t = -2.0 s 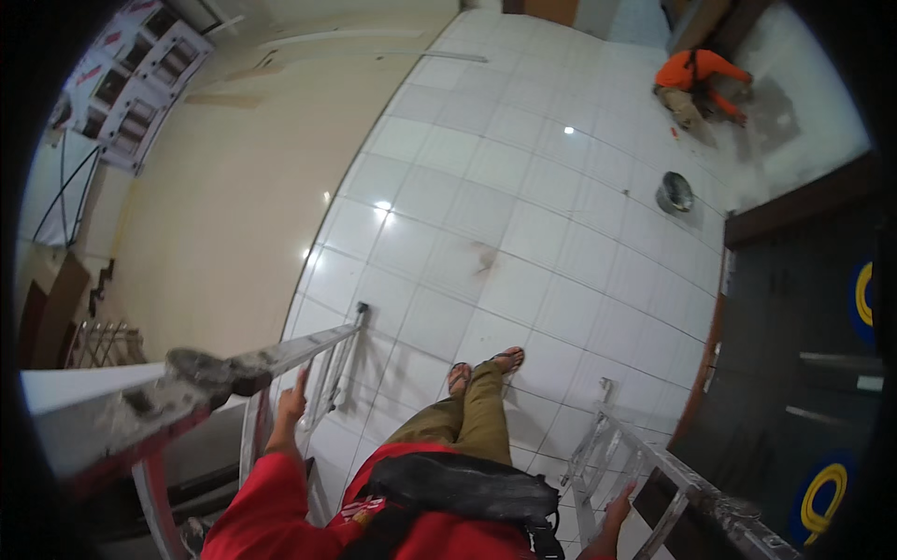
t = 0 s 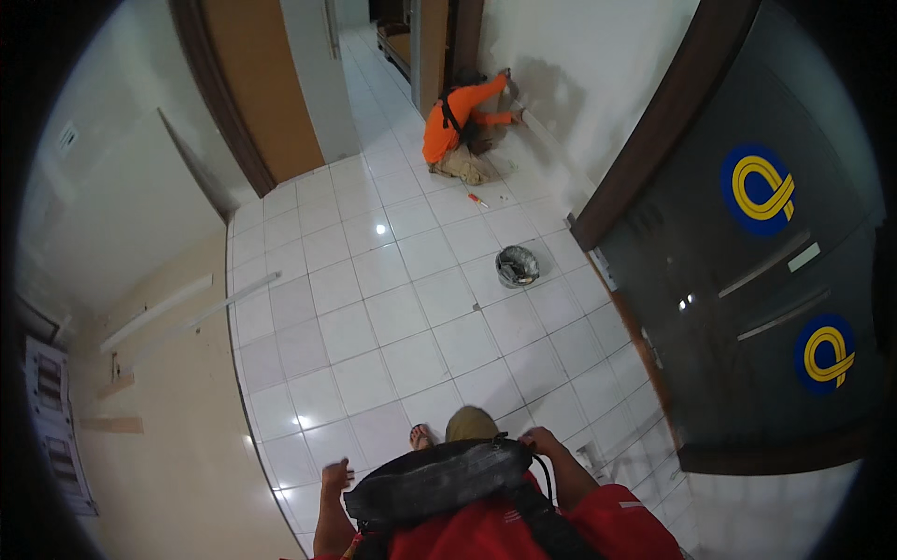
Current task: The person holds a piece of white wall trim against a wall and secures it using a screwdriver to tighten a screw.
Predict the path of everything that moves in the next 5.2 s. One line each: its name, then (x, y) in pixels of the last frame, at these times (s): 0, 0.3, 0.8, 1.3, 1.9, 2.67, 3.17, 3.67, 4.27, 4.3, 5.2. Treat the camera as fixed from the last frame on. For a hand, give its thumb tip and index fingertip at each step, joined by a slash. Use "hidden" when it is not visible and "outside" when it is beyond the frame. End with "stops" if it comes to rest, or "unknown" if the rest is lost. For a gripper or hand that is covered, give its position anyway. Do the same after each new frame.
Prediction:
red and yellow screwdriver: (478, 200) (478, 200) (478, 200) (478, 200) (478, 200) (492, 211) (553, 204) (551, 200) (568, 190) stops
small screw: hidden hidden hidden hidden hidden hidden hidden (530, 195) (547, 189) (548, 189) (579, 179)
left hand: (344, 455)/(348, 462) (325, 355)/(327, 365) (348, 314)/(342, 318) (447, 188)/(445, 198) (495, 182)/(490, 184) (490, 213)/(491, 211) (517, 207)/(517, 207) (529, 196)/(527, 196) (578, 171)/(579, 176) stops
right hand: (517, 442)/(523, 441) (521, 426)/(525, 436) (516, 243)/(514, 252) (479, 273)/(474, 282) (518, 213)/(515, 217) (551, 211)/(553, 215) (546, 206)/(548, 210) (547, 203)/(549, 206) (564, 192)/(565, 195) stops

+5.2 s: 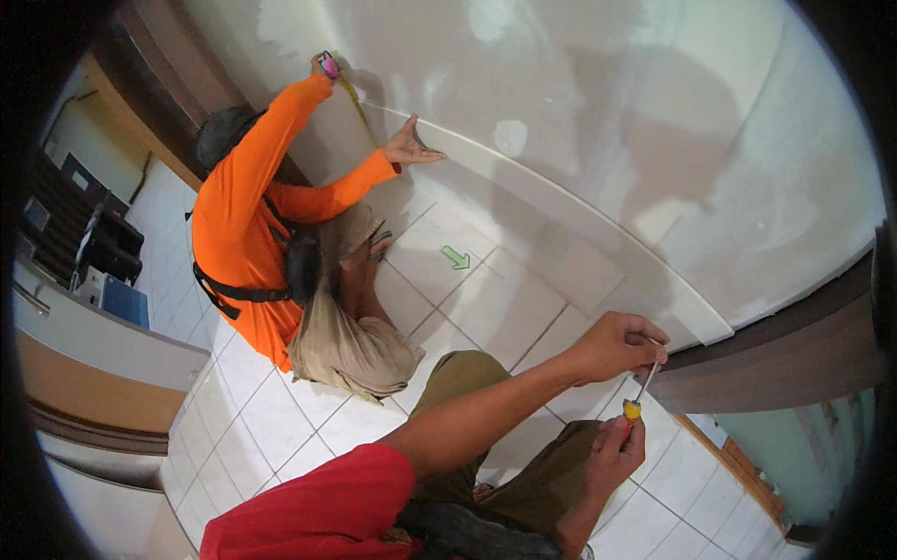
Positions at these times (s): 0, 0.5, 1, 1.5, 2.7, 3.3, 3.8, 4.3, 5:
red and yellow screwdriver: (632, 409) (625, 408) (598, 380) (633, 390) (604, 399) (561, 395) (530, 425) (534, 421) (605, 404)
white wall trim strip: (556, 209) (556, 209) (556, 209) (588, 226) (553, 211) (559, 213) (574, 218) (583, 230) (655, 267)
small screw: (656, 346) (654, 347) (633, 338) hidden hidden hidden hidden hidden (638, 406)
left hand: (663, 352)/(663, 345) (657, 353)/(660, 341) (617, 302)/(626, 294) (595, 223)/(576, 233) (586, 211)/(552, 214) (575, 205)/(542, 211) (583, 206)/(549, 213) (587, 209)/(555, 212) (630, 228)/(639, 249)
right hand: (623, 416)/(623, 407) (623, 414)/(613, 400) (585, 377)/(579, 373) (620, 388)/(617, 384) (598, 399)/(594, 398) (549, 402)/(555, 406) (516, 432)/(528, 437) (522, 432)/(530, 433) (585, 409)/(582, 413)

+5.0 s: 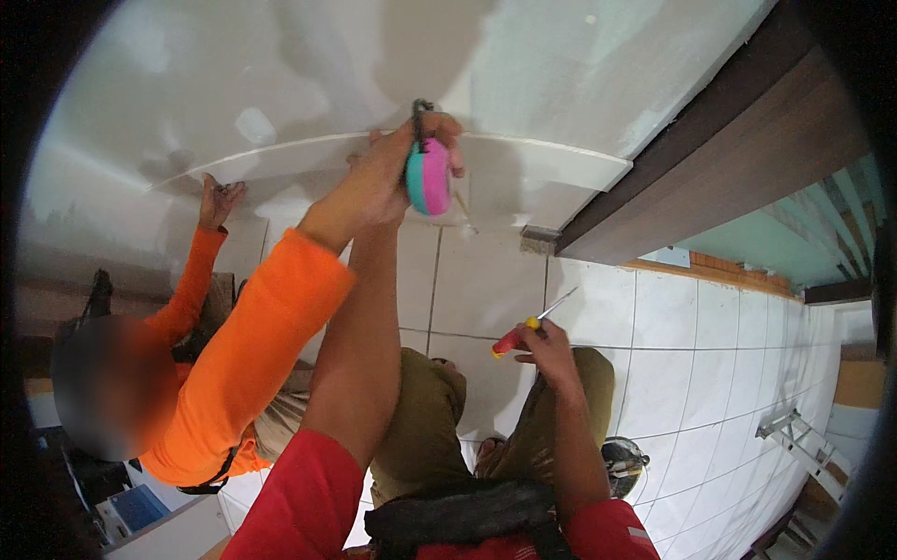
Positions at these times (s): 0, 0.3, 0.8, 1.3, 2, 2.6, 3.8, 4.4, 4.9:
red and yellow screwdriver: (533, 323) (557, 317) (598, 240) (498, 328) (497, 344) stops
white wall trim strip: (484, 153) (455, 149) (404, 149) (402, 150) (416, 147) (399, 150) (491, 159) (381, 158) (396, 159)
small screw: (575, 290) (607, 287) (634, 215) hidden hidden hidden hidden hidden hidden
left hand: (422, 129)/(451, 144) (428, 162)/(429, 161) (371, 137)/(348, 162) (366, 137)/(349, 158) (374, 133)/(362, 149) (363, 143)/(357, 154) (458, 142)/(448, 87) (473, 63)/(501, 63) (492, 99)/(505, 75)
right hand: (521, 328)/(522, 331) (547, 320)/(545, 314) (575, 218)/(575, 232) (489, 332)/(503, 330) (497, 281)/(513, 284) (607, 158)/(584, 182) (618, 161)/(592, 185) (609, 154)/(585, 171) (610, 155)/(587, 174)

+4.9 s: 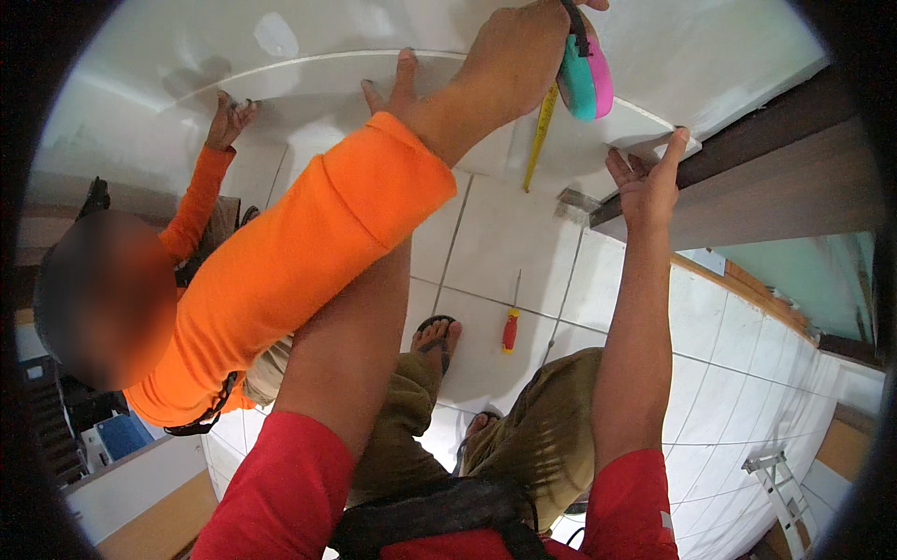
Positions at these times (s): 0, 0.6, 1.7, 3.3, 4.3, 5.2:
white wall trim strip: (435, 73) (632, 128) (629, 131) (624, 137) (617, 134) (609, 134)
left hand: (565, 28)/(584, 6) (568, 29)/(594, 1) (575, 23)/(596, 0) (610, 60)/(614, 37) (613, 72)/(626, 38) (621, 75)/(638, 38)
right hand: (683, 134)/(648, 150) (680, 134)/(650, 149) (674, 138)/(646, 152) (675, 135)/(657, 135) stops

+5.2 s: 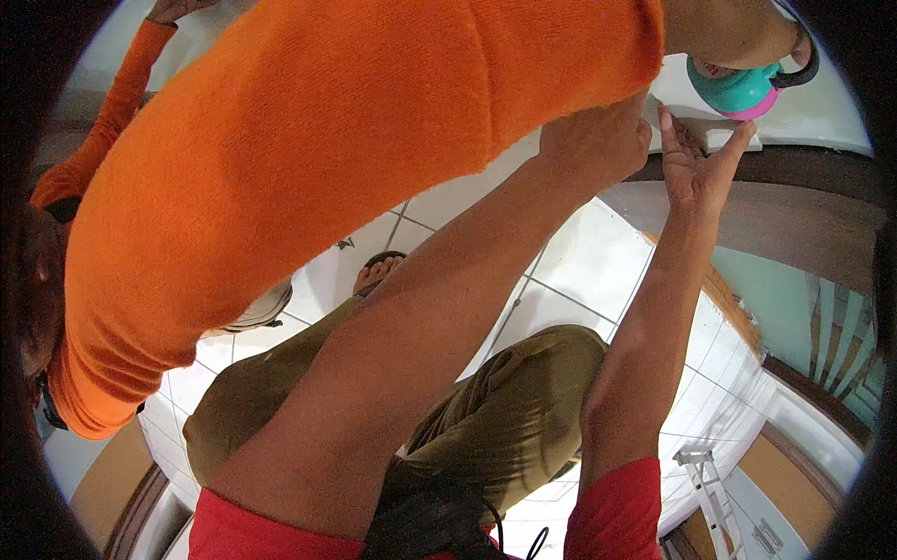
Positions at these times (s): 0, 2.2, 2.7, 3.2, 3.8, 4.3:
white wall trim strip: (678, 90) (706, 112) (705, 110) (706, 110) (703, 108) (698, 106)

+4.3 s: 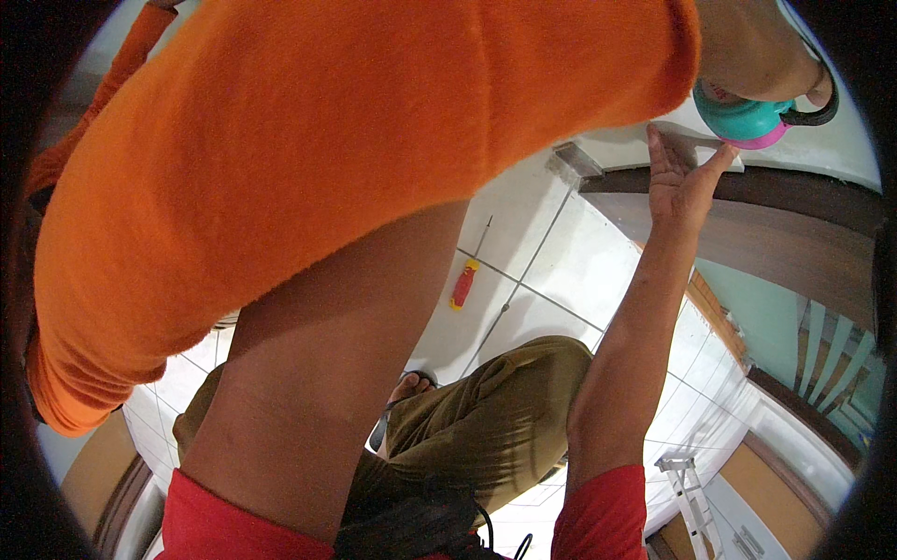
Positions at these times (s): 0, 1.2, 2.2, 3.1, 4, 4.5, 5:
red and yellow screwdriver: (471, 265) (471, 265) (471, 265) (467, 267) (639, 199) (648, 198) (651, 197)
white wall trim strip: (692, 126) (666, 104) (643, 99) (756, 133) (751, 121) stops
left hand: (754, 69)/(771, 54) (751, 72)/(771, 62) (738, 59)/(734, 40) (737, 78)/(757, 91) (716, 85)/(739, 90) (714, 87)/(738, 91) (715, 88)/(748, 96)
right hand: (735, 149)/(702, 141) (734, 147)/(699, 136) (732, 151)/(695, 140) (449, 277)/(471, 278) (606, 211)/(605, 204) (614, 209)/(607, 202) (622, 205)/(609, 200)

